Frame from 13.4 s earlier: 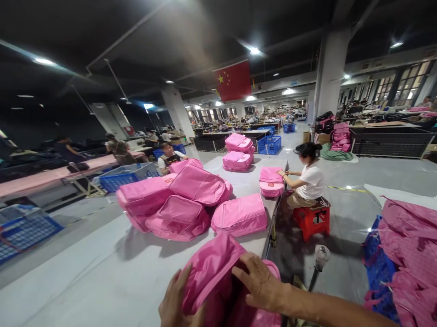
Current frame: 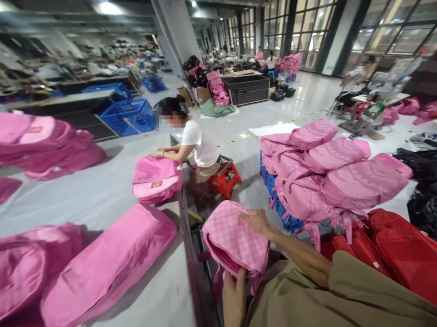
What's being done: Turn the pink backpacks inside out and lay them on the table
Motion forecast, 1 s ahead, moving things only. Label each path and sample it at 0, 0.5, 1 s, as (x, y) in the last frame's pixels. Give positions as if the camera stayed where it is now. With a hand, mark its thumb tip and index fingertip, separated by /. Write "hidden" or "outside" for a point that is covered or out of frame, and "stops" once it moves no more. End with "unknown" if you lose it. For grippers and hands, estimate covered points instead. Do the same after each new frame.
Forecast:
pink checkered backpack: (235, 239) (269, 145) (319, 184)
left hand: (241, 266)/(240, 265) (256, 299)/(235, 278) (260, 282)/(249, 270)
right hand: (238, 212)/(248, 219) (349, 125)/(318, 146) (335, 189)/(338, 189)

